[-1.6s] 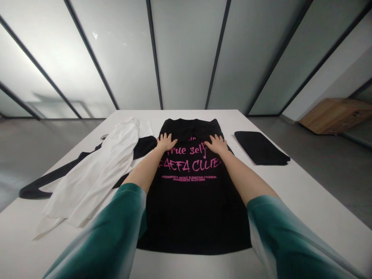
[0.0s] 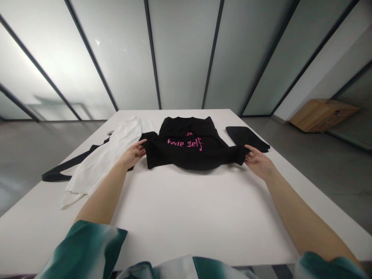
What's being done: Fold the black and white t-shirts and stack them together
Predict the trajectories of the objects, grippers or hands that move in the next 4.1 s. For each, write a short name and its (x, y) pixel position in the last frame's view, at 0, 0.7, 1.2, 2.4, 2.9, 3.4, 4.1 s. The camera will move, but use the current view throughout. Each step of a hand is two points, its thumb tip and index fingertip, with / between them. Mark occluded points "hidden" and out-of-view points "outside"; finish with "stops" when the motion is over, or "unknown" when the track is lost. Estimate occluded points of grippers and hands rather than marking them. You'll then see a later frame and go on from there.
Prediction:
black t-shirt with pink lettering: (189, 147) (190, 144) (191, 137) (189, 153) (190, 158) (191, 157) (189, 143)
left hand: (142, 154)/(147, 141) (150, 159)/(154, 158) (154, 131)/(150, 124) (144, 169)/(147, 163) unknown
right hand: (248, 159)/(244, 148) (235, 161)/(232, 160) (224, 131)/(227, 125) unknown

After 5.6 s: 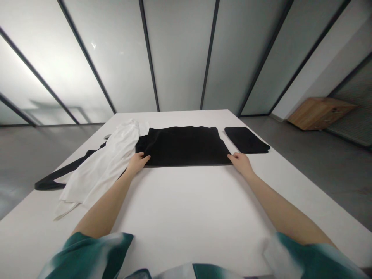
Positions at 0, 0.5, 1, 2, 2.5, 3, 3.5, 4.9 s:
black t-shirt with pink lettering: (187, 147) (186, 147) (186, 148) (186, 149) (187, 149) (186, 148) (183, 148) (186, 156)
left hand: (149, 156)/(144, 161) (148, 156)/(148, 151) (155, 149)/(153, 140) (168, 141)/(162, 137) (170, 143)/(165, 138) (162, 165)/(164, 162) (194, 170)/(192, 173) (168, 142)/(169, 133)
right hand: (227, 156)/(234, 161) (227, 157)/(224, 154) (222, 149)/(221, 146) (202, 140)/(206, 136) (203, 148)/(202, 143) (215, 163)/(211, 163) (217, 139)/(214, 141) (217, 150)/(215, 143)

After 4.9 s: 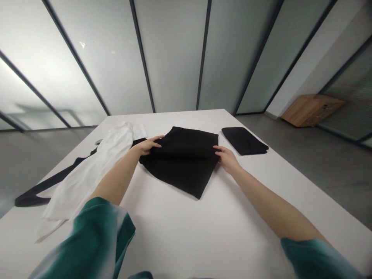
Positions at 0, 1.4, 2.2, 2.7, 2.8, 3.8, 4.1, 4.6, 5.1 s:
black t-shirt with pink lettering: (184, 159) (187, 108) (187, 153) stops
left hand: (164, 145)/(165, 136) (153, 118)/(156, 112) (163, 151)/(162, 149) (164, 143)/(158, 137) (165, 141)/(159, 135) (180, 147)/(175, 141) (178, 147)/(174, 142) (176, 156)/(171, 149) (171, 160)/(168, 152)
right hand: (215, 152)/(213, 144) (223, 117)/(222, 113) (208, 144)/(212, 139) (206, 136)/(207, 134) (207, 137)/(207, 135) (197, 145)/(201, 139) (199, 145)/(202, 139) (202, 150)/(202, 145) (200, 155)/(200, 150)

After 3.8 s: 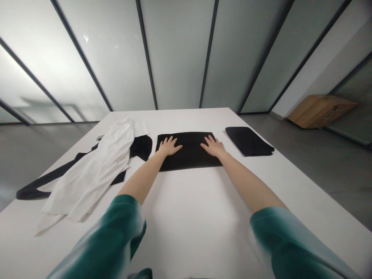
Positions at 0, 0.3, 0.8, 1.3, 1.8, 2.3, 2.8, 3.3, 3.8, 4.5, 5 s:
left hand: (182, 146)/(177, 139) (179, 145)/(176, 140) (177, 155)/(173, 148) (173, 158)/(169, 151) (172, 158)/(169, 151) (172, 158)/(169, 151) (169, 156)/(167, 150) (168, 152)/(167, 147) (182, 139)/(179, 133) (169, 148)/(167, 142) (176, 144)/(170, 141)
right hand: (200, 144)/(203, 139) (202, 144)/(205, 139) (204, 150)/(204, 144) (202, 155)/(202, 150) (202, 155)/(202, 150) (202, 155)/(201, 150) (203, 155)/(202, 150) (197, 162)/(196, 162) (187, 172)/(188, 158) (198, 153)/(198, 151) (206, 147)/(206, 147)

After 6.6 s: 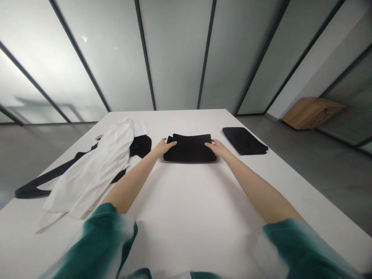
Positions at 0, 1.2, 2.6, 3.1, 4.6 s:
left hand: (176, 142)/(167, 139) (183, 147)/(181, 146) (166, 137)/(165, 133) (174, 132)/(173, 132) (165, 140)/(165, 138)
right hand: (205, 144)/(206, 143) (205, 144)/(205, 139) (208, 142)/(210, 136) (204, 138)/(206, 135) (211, 140)/(209, 140)

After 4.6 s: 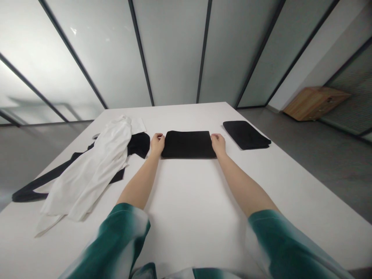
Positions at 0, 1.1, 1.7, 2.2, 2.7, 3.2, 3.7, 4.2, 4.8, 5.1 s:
left hand: (163, 136)/(164, 135) (173, 139)/(175, 137) (173, 134)/(172, 134) (168, 128)/(168, 127) (181, 129)/(181, 128) (180, 144)/(181, 140) (180, 145)/(181, 146) (180, 146)/(182, 137) (162, 140)/(160, 136) (162, 140)/(160, 135)
right hand: (212, 135)/(209, 135) (204, 140)/(205, 140) (203, 141)/(204, 140) (206, 139)/(205, 139) (207, 140)/(206, 139) (209, 137)/(209, 128) (188, 131)/(187, 132) (185, 144)/(187, 138) (202, 143)/(205, 143) (203, 137)/(202, 138)

